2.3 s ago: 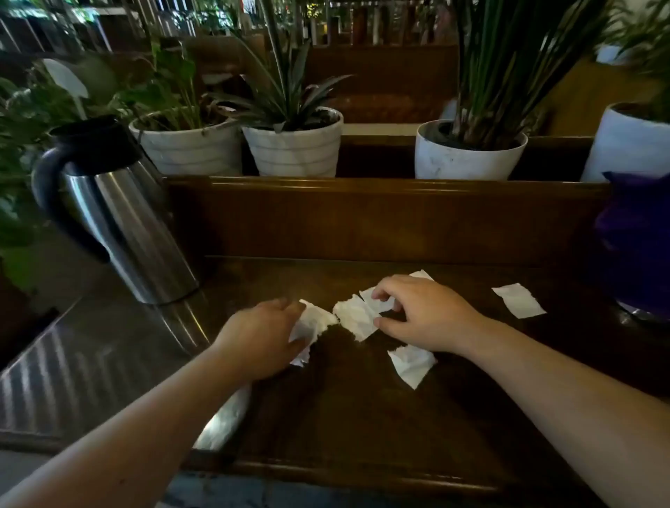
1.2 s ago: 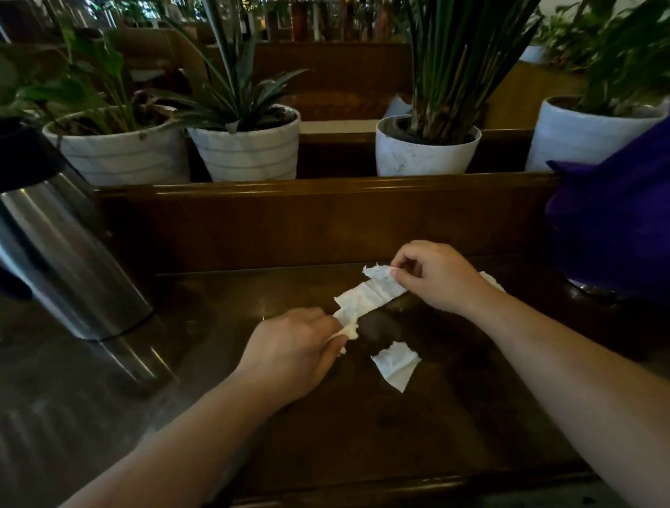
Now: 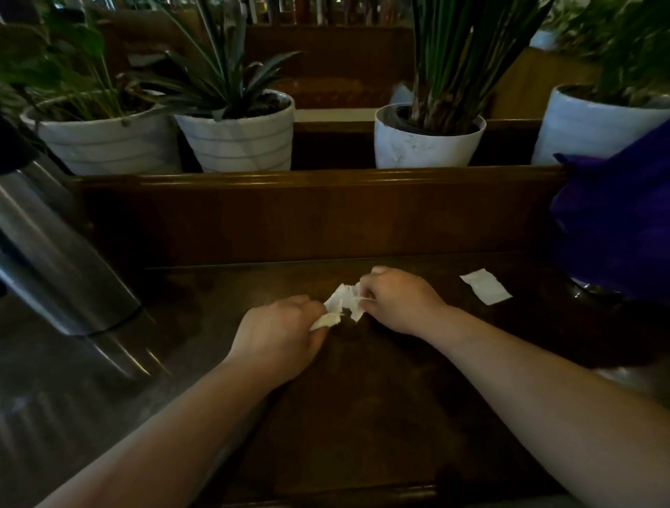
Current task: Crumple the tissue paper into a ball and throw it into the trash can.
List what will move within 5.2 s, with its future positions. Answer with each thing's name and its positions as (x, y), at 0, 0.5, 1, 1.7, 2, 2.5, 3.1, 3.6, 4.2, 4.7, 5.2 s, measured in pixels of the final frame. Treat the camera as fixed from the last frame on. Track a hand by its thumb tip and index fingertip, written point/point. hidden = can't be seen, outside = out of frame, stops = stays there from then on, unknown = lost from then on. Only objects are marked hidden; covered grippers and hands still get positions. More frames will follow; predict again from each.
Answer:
white tissue scraps: (328, 317) (399, 298) (503, 269) (501, 284) (529, 307) outside outside outside outside outside hidden
white tissue scraps: (354, 301) (455, 290) (578, 274) (543, 282) (574, 313) outside outside outside outside hidden hidden
rectangular white tissue piece: (486, 286) (498, 288) (509, 290) hidden hidden hidden hidden hidden hidden hidden hidden
left hand: (331, 320)/(336, 307) (394, 309)/(400, 299) (502, 275)/(495, 271) (501, 290)/(495, 277) (531, 314)/(526, 300) outside outside outside outside outside outside
right hand: (357, 298)/(359, 295) (456, 294)/(457, 291) (579, 271)/(580, 270) (546, 280)/(545, 279) (579, 315)/(577, 310) outside outside outside outside outside outside

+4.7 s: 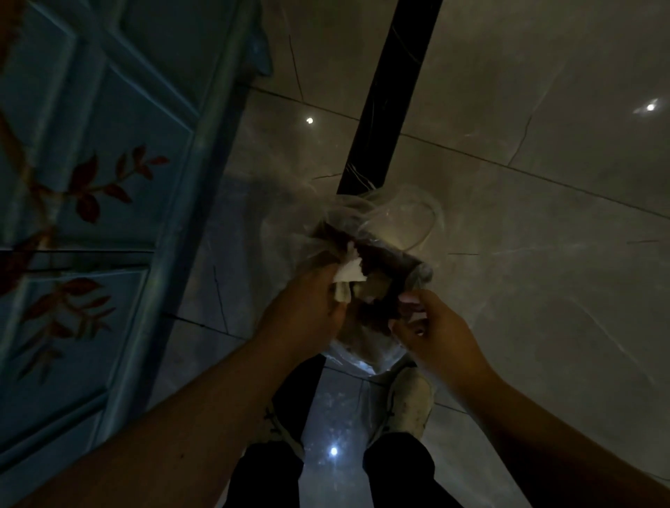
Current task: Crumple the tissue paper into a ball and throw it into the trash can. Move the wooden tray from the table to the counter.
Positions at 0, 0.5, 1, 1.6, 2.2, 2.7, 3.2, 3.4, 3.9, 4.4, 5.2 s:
left hand: (347, 297)/(341, 264) (367, 233)/(357, 157) unknown
right hand: (389, 321)/(396, 298) (436, 286)/(442, 217) unknown

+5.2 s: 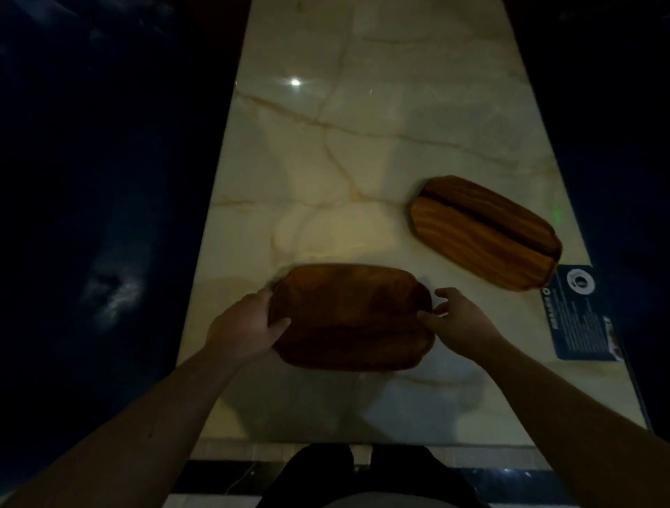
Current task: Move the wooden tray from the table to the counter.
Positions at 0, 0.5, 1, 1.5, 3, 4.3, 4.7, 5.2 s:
plain brown wooden tray: (352, 317) (370, 316) (467, 265) (485, 235) (484, 234) outside hidden hidden
left hand: (293, 316)/(276, 291) (317, 308)/(296, 289) (399, 222)/(392, 218) (426, 208)/(423, 200) (436, 198)/(419, 208) outside unknown
right hand: (416, 312)/(435, 289) (440, 316)/(449, 303) (552, 281)/(548, 280) (558, 262)/(566, 246) (549, 254)/(554, 257) outside unknown

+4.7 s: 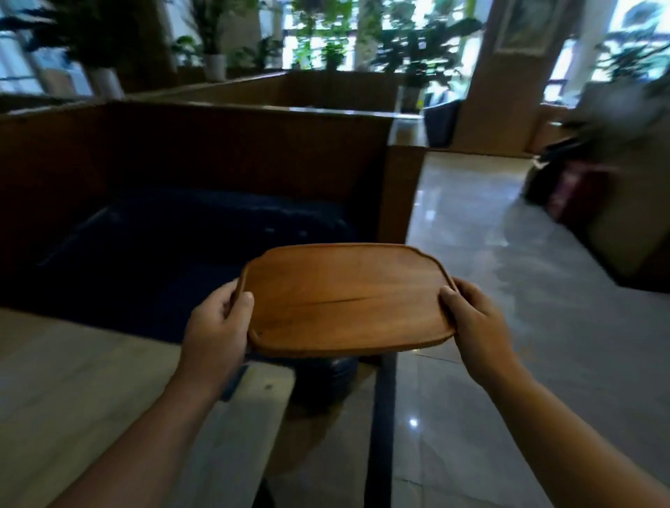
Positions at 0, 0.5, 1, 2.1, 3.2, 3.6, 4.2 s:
plain brown wooden tray: (348, 299) outside outside hidden hidden hidden hidden
left hand: (250, 286)/(254, 268) outside outside unknown
right hand: (443, 286)/(433, 278) outside unknown

